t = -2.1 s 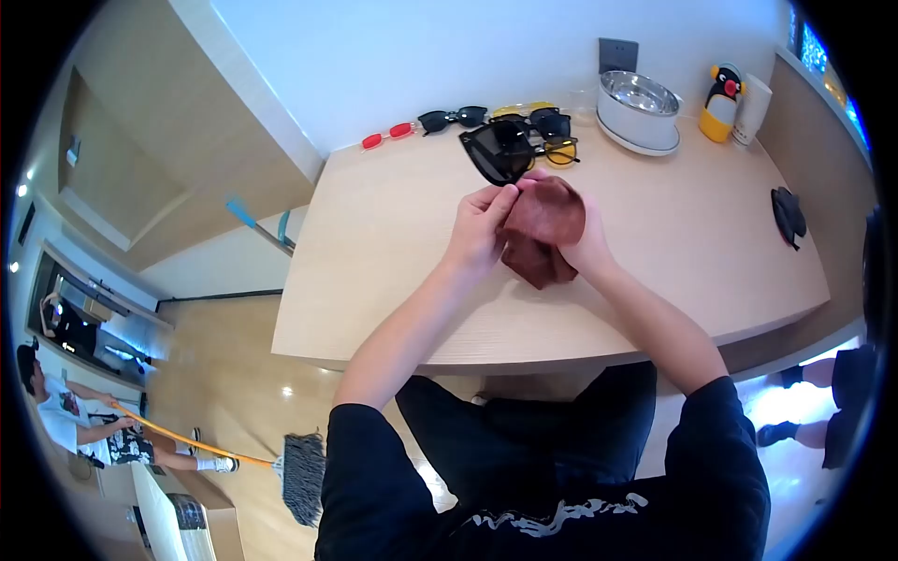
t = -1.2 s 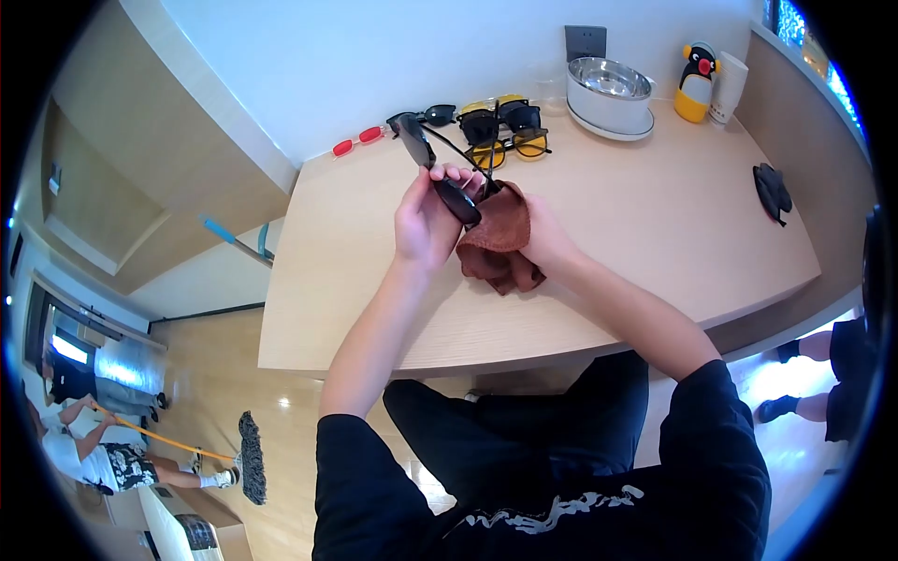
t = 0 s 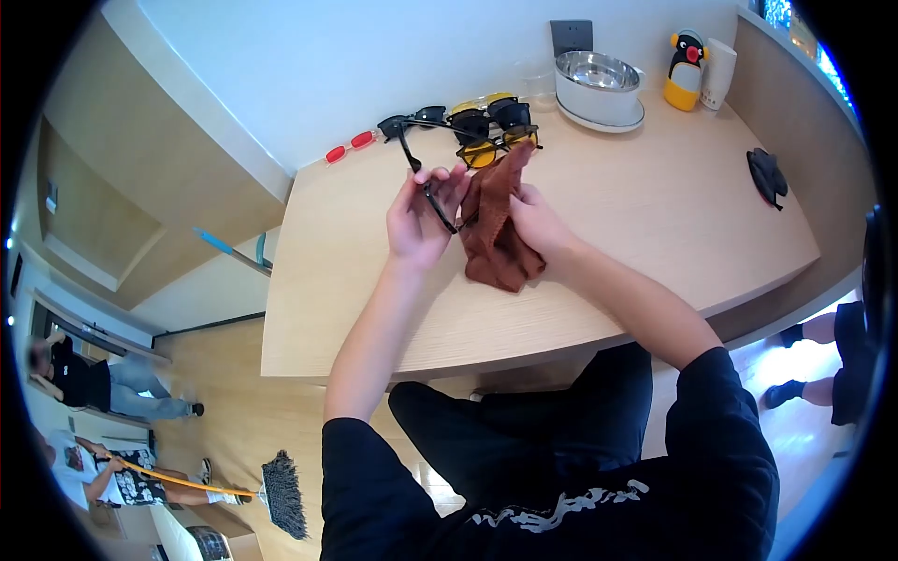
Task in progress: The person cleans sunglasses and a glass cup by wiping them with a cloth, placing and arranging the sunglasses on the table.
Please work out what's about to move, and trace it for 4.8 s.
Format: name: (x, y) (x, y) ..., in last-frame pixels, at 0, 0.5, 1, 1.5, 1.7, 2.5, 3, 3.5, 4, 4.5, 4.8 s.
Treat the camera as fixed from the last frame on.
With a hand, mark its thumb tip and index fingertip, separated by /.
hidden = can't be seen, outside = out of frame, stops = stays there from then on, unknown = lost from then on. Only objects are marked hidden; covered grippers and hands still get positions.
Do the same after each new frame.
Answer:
reddish-brown cloth: (497, 227) (549, 187) (541, 200) (533, 215) (534, 215) (514, 238) (532, 221) (521, 245) (598, 174) (611, 177) (626, 177)
black square sunglasses: (425, 178) (421, 183) (487, 221) (446, 202) (433, 188) (445, 193) (402, 172) (472, 199) (477, 211) (493, 172) (489, 181)
left hand: (408, 173)/(419, 183) (399, 176)/(411, 191) (478, 209)/(485, 238) (434, 187)/(447, 212) (415, 180)/(431, 204) (436, 183)/(450, 205) (379, 171)/(396, 177) (459, 194)/(473, 211) (486, 208)/(481, 182) (517, 173)/(511, 159) (510, 179)/(501, 169)
right hand: (493, 191)/(479, 192) (589, 120)/(567, 108) (524, 155)/(508, 148) (518, 162)/(499, 162) (517, 168)/(501, 161) (516, 240)/(504, 227) (529, 183)/(516, 161) (499, 197)/(491, 194) (654, 133)/(653, 141) (667, 136)/(657, 141) (666, 131)/(655, 133)

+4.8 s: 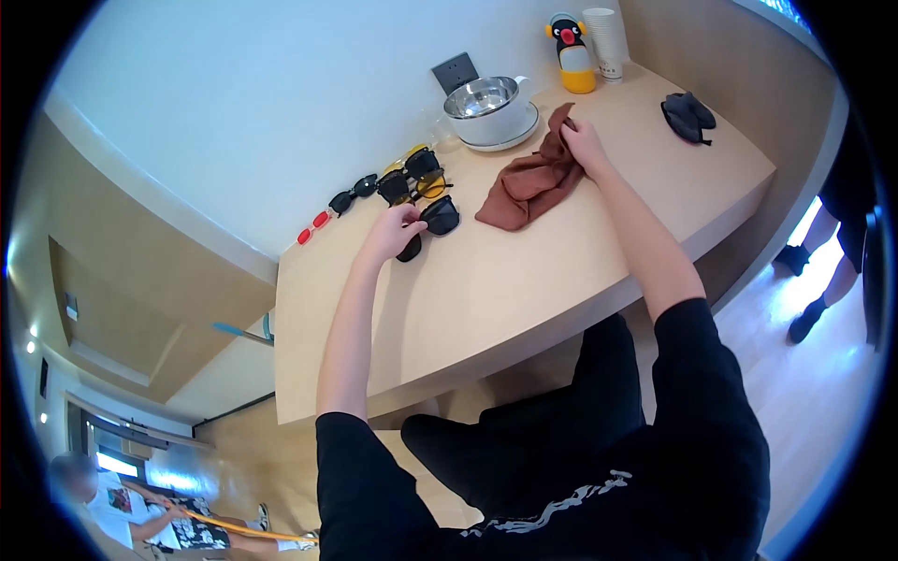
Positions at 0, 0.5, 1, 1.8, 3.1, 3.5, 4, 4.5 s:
reddish-brown cloth: (533, 181) (530, 184) (534, 182) (530, 186) (420, 221) (398, 247) (415, 250) (445, 223)
black square sunglasses: (425, 226) (470, 199) (345, 251) stops
black round sunglasses: (354, 194) (354, 194) (354, 194) (359, 191) (377, 251) (374, 245) (349, 250) (347, 260)
left hand: (424, 223)/(417, 218) (443, 215)/(438, 205) (386, 205)/(382, 212) (357, 201)/(352, 195) (373, 246)/(382, 240) (392, 251)/(398, 242) (350, 245)/(354, 257) (349, 254)/(353, 273)
right hand: (553, 123)/(548, 129) (551, 130)/(551, 133) (551, 125)/(550, 130) (551, 127)/(551, 134) (388, 168)/(387, 159) (387, 246)/(384, 233) (397, 229)/(389, 219) (446, 155)/(422, 166)

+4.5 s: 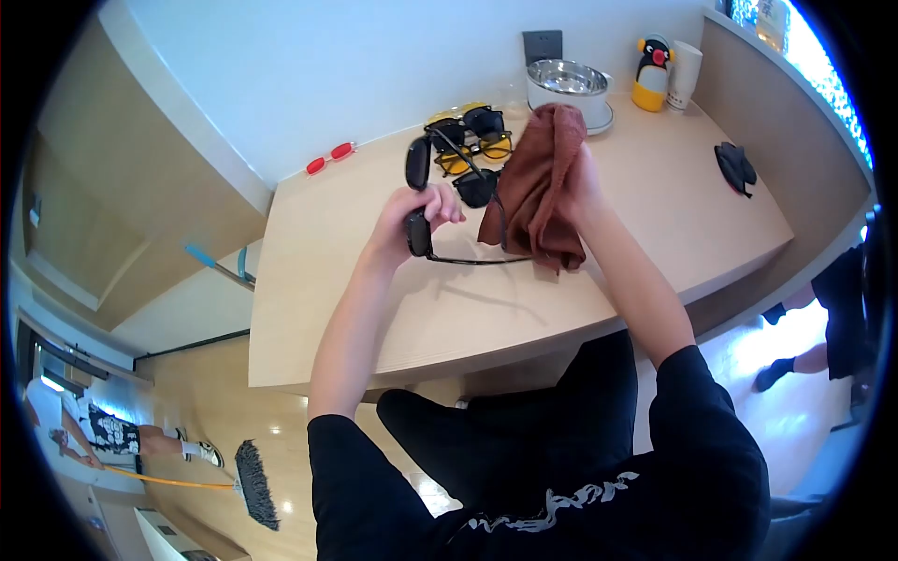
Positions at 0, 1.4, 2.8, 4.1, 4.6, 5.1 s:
reddish-brown cloth: (539, 189) (506, 211) (531, 207) (493, 264) (535, 240) (518, 195)
black round sunglasses: (418, 198) (420, 180) (444, 201) (438, 182) (369, 163) (394, 173)
left hand: (428, 191)/(424, 215) (414, 169)/(419, 190) (435, 188)/(434, 221) (428, 173)/(443, 196) (360, 160)/(370, 179) (380, 171)/(398, 178)
right hand: (567, 121)/(532, 121) (494, 155)/(473, 159) (505, 144)/(484, 159) (469, 244)/(461, 248) (504, 207)/(488, 203) (534, 144)/(513, 150)

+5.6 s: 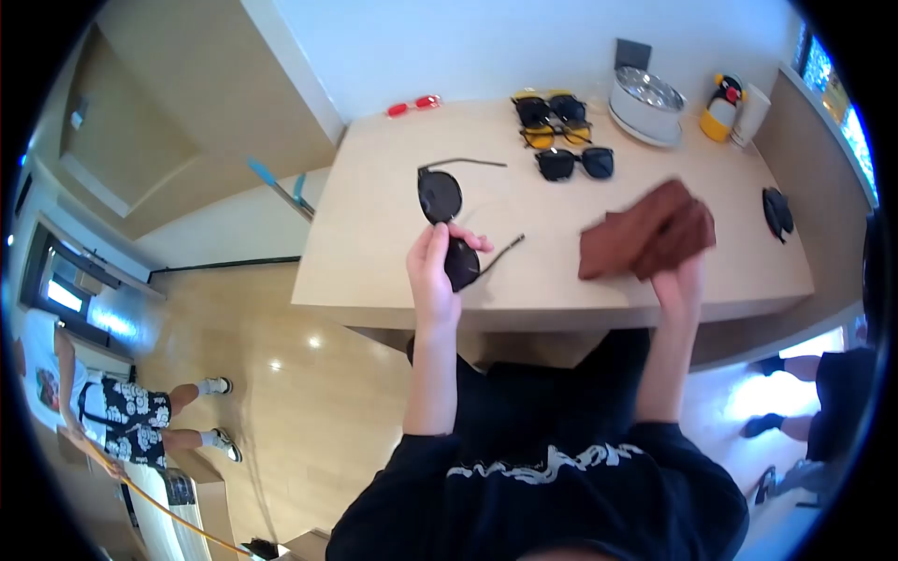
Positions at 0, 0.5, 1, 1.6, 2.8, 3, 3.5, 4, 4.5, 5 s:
reddish-brown cloth: (650, 233) (546, 222) (615, 244) (621, 245) (662, 239) (663, 240) (662, 236) (666, 239) (664, 244) (657, 242)
black round sunglasses: (449, 229) (538, 269) (617, 271) (606, 290) (651, 285) (646, 279) (638, 277) (640, 277) (638, 275) (633, 270)
left hand: (438, 225)/(461, 234) (550, 255)/(555, 246) (615, 286)/(614, 297) (611, 292)/(611, 296) (558, 249)/(534, 225) unknown
right hand: (695, 216)/(675, 200) (553, 234)/(553, 223) (642, 244)/(631, 237) (642, 248)/(626, 241) (702, 232)/(689, 217) (699, 233)/(686, 219) (690, 242)/(681, 234) (692, 243)/(678, 237) (687, 237)/(671, 231) (689, 235)/(676, 226)

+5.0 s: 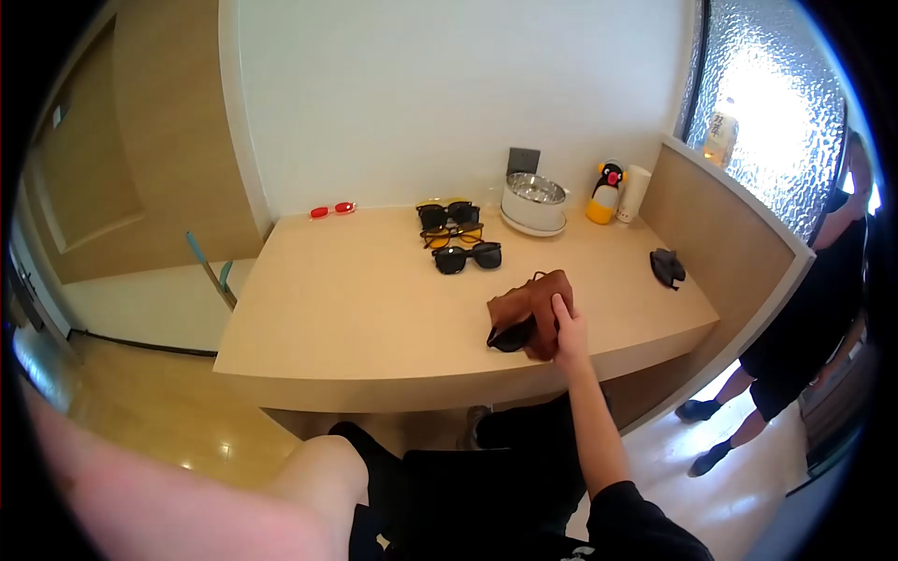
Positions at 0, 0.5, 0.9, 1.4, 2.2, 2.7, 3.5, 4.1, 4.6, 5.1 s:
reddish-brown cloth: (532, 307) (527, 339) (515, 354) (527, 399) (469, 400) (469, 415) (520, 469) (481, 454) (489, 450) (512, 485)
black round sunglasses: (514, 334) (485, 349) (489, 348) (494, 439) (444, 442) (446, 447) (493, 490) (444, 422) (448, 422) (511, 452)
right hand: (559, 294)/(549, 291) (534, 339)/(535, 323) (519, 351)/(516, 337) (534, 405)/(526, 391) (478, 401)/(467, 397) (473, 413)/(464, 409) (537, 463)/(521, 459) (490, 448)/(475, 438) (493, 459)/(486, 450) (507, 476)/(515, 453)

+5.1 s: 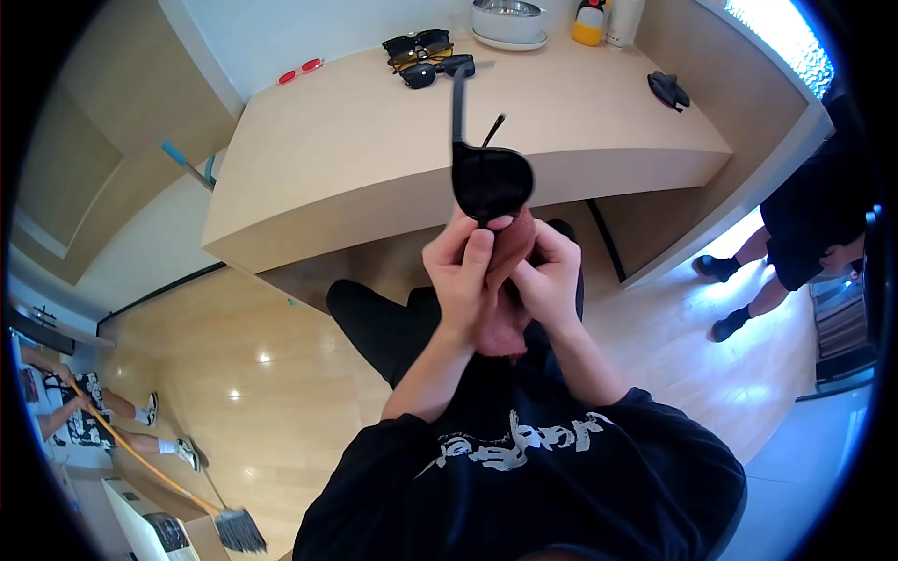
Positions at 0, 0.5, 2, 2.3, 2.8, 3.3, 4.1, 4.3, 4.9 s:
reddish-brown cloth: (507, 273) (479, 255) (505, 268) (525, 268) (514, 278) (518, 200) (569, 228) (567, 254) (565, 257)
black round sunglasses: (491, 210) (441, 194) (449, 213) (382, 216) (455, 219) (455, 191) (518, 253) (503, 275) (478, 259)
left hand: (487, 240)/(498, 228) (437, 199)/(478, 204) (441, 227)/(485, 241) (349, 216)/(388, 250) (429, 222)/(464, 255) (428, 191)/(456, 229) (503, 248)/(506, 292) (485, 266)/(489, 308) (464, 250)/(482, 280)
right hand: (497, 259)/(504, 227) (482, 258)/(480, 240) (507, 240)/(489, 226) (523, 172)/(510, 153) (488, 235)/(478, 225) (489, 184)/(495, 183) (527, 221)/(520, 189) (542, 232)/(532, 210) (577, 228)/(570, 209)

